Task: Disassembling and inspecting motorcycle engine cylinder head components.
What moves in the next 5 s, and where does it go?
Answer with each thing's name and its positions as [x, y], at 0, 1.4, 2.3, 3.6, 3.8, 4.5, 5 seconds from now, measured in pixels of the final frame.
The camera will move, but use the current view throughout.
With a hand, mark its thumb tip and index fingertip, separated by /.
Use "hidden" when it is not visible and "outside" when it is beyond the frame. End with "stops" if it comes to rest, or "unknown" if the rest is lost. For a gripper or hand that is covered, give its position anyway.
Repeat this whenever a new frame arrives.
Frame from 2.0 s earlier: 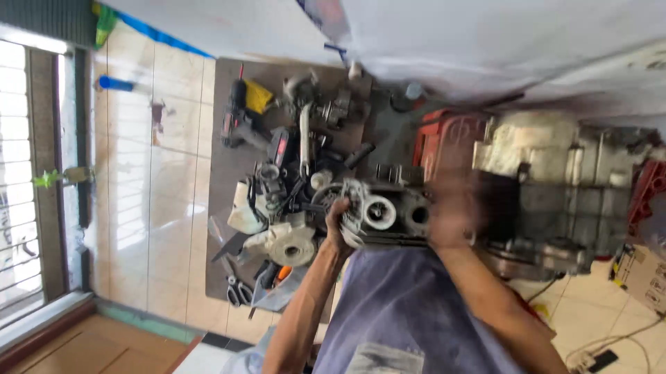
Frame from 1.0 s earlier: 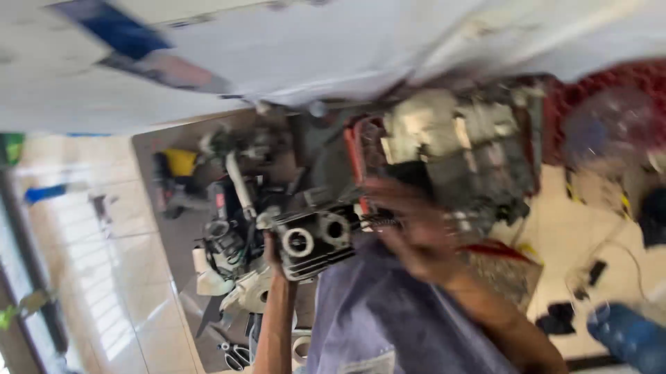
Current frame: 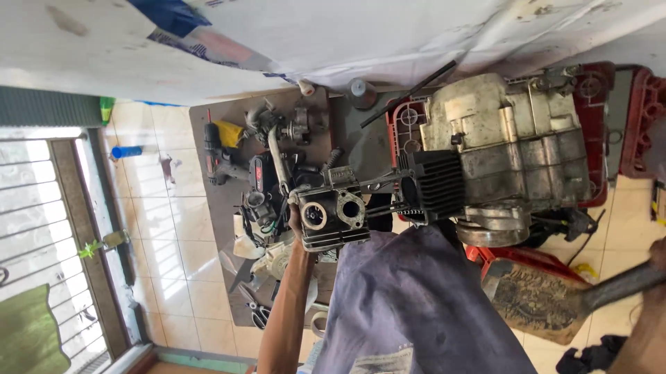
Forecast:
finned metal cylinder head: [332, 216] [340, 205] [341, 205] [336, 200] [341, 207] [341, 198] [337, 199]
claw hammer: [635, 280] [413, 240] [413, 236] [409, 234] [462, 225] [455, 231] [439, 220]
left hand: [290, 200]/[310, 191] [300, 199]/[314, 195] [310, 200]/[326, 198] [308, 193]/[325, 192] [307, 197]/[323, 191] [294, 177]/[318, 174] [290, 180]/[322, 183]
right hand: [644, 265]/[634, 264] [418, 248]/[408, 259] [422, 245]/[413, 257] [419, 242]/[409, 250] [461, 231]/[445, 239] [452, 234]/[439, 245] [435, 235]/[418, 243]

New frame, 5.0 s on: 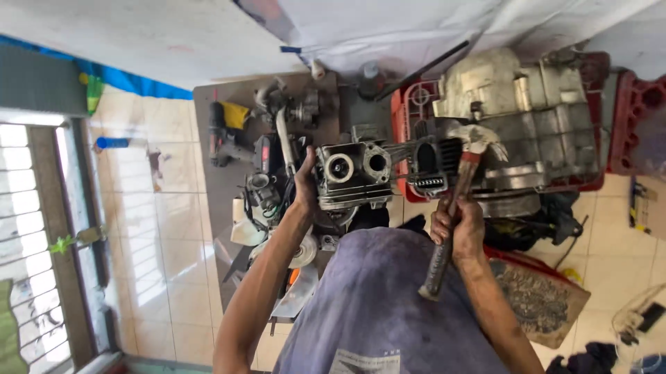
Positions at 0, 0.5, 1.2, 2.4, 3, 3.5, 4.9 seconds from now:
finned metal cylinder head: [354, 175] [352, 173] [340, 171] [340, 183] [339, 175] [334, 174] [336, 179]
claw hammer: [460, 190] [428, 202] [424, 231] [440, 213] [467, 194] [456, 201] [450, 213]
left hand: [308, 152]/[338, 159] [306, 156]/[336, 159] [298, 150]/[332, 150] [300, 156]/[335, 161] [299, 157]/[320, 160] [294, 153]/[319, 159] [293, 152]/[315, 159]
right hand: [453, 208]/[436, 217] [426, 219]/[416, 227] [420, 246]/[422, 247] [442, 214]/[431, 229] [452, 212]/[441, 230] [445, 214]/[430, 228] [421, 225]/[408, 237]

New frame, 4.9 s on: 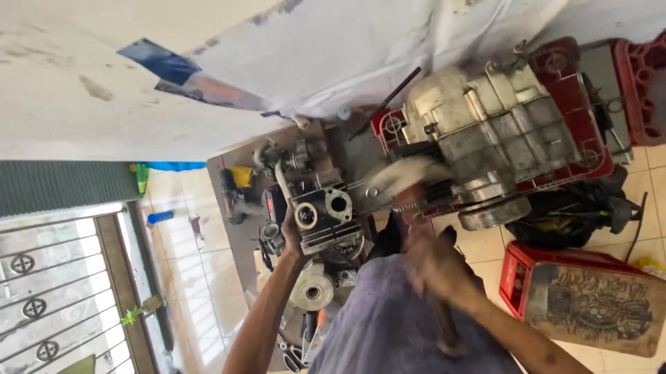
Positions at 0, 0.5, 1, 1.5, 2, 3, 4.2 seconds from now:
finned metal cylinder head: [326, 216] [321, 223] [322, 224] [323, 228] [330, 228] [324, 224] [305, 248]
claw hammer: [420, 231] [399, 238] [496, 200] [482, 196] [519, 120] [495, 142] [495, 142]
left hand: [282, 200]/[302, 202] [290, 213]/[307, 213] [292, 214]/[308, 214] [294, 216]/[309, 208] [298, 214]/[313, 215] [294, 218]/[312, 206] [289, 214]/[311, 196]
right hand: [400, 247]/[393, 261] [400, 241]/[396, 259] [492, 215]/[479, 230] [481, 205]/[470, 223] [517, 142]/[529, 129] [324, 232]/[347, 194] [343, 280]/[341, 252]

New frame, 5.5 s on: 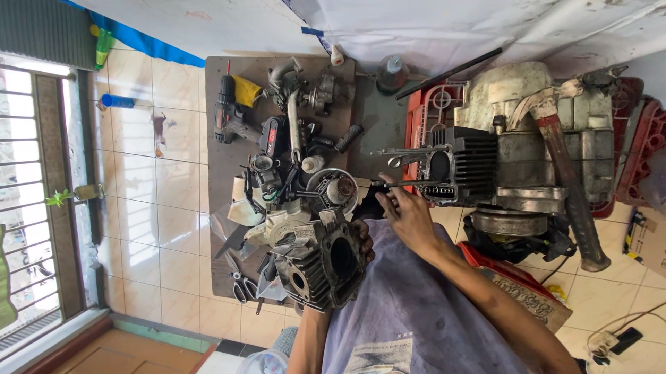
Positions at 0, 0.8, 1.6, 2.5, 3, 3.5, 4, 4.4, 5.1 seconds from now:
finned metal cylinder head: [321, 262] [327, 245] [334, 248] [330, 251] [333, 236] [323, 226] [334, 227] [348, 231] [379, 235]
left hand: [333, 224]/[354, 226] [334, 223]/[358, 221] [329, 218]/[353, 220] [344, 215]/[368, 221] [332, 211]/[355, 213] [335, 197]/[358, 197] [345, 179]/[365, 180] [337, 171]/[352, 170] [352, 162]/[366, 160]
right hand: [380, 199]/[382, 174] [387, 192]/[381, 172] [391, 184]/[385, 174] [384, 187]/[382, 174] [395, 188]/[387, 175] [412, 209]/[412, 197] [402, 232]/[399, 223] [392, 261]/[399, 206] [443, 235]/[415, 214]

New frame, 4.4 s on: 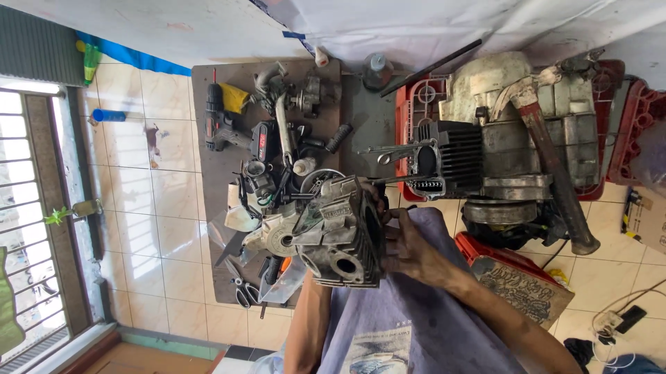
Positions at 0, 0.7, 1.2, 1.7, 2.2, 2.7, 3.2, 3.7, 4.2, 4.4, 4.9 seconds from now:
finned metal cylinder head: [341, 237] [371, 239] [409, 214] [398, 203] [399, 184] [410, 182] [410, 196] [477, 209] [439, 197] [376, 233] [316, 179]
left hand: [328, 178]/[342, 177] [338, 170]/[351, 168] [358, 251]/[370, 194] [335, 216]/[354, 172] [344, 220]/[358, 176] [341, 213]/[353, 170] [367, 220]/[381, 171] [412, 224]/[433, 138] [335, 172]/[401, 171] [313, 187]/[365, 172] [266, 212]/[257, 148]
right hand: [386, 265]/[390, 209] [434, 236]/[406, 217] [441, 256]/[447, 178] [430, 215]/[441, 152] [451, 179]/[466, 162] [467, 174]/[485, 161] [487, 200]/[487, 157] [517, 234]/[515, 186] [446, 243]/[520, 159] [406, 265]/[413, 218] [375, 175]/[363, 139]

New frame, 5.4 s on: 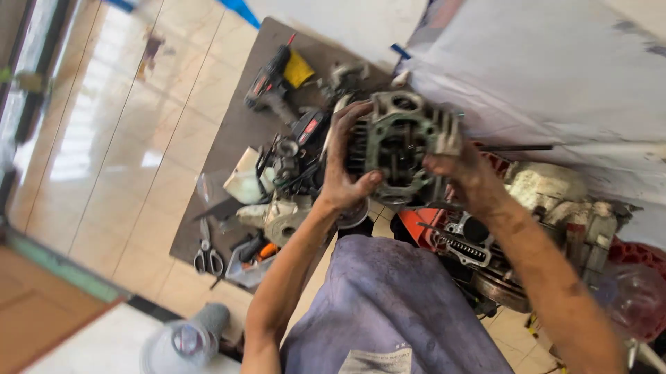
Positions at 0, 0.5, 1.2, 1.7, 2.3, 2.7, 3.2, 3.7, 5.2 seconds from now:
finned metal cylinder head: [404, 150] [303, 253] [297, 312] [262, 313] [297, 282] [286, 281] [283, 281] [283, 280] [310, 298]
clear plastic tub of tools: [253, 262] [253, 262] [257, 268] [267, 250] [262, 254] [258, 256] [258, 251] [252, 257] [252, 257]
left hand: [378, 177]/[365, 112] [344, 245]/[308, 199] [258, 265]/[258, 275] [271, 248]/[279, 244] [261, 250]/[272, 246] [256, 249]/[268, 243] [255, 249]/[270, 244] [285, 265]/[275, 261] [400, 251]/[397, 234]
right hand: [438, 167]/[427, 143] [391, 201]/[376, 184] [344, 270]/[329, 230] [308, 291]/[298, 251] [330, 271]/[326, 242] [317, 274]/[313, 240] [309, 279]/[310, 241] [302, 276]/[308, 242] [407, 272]/[419, 236]

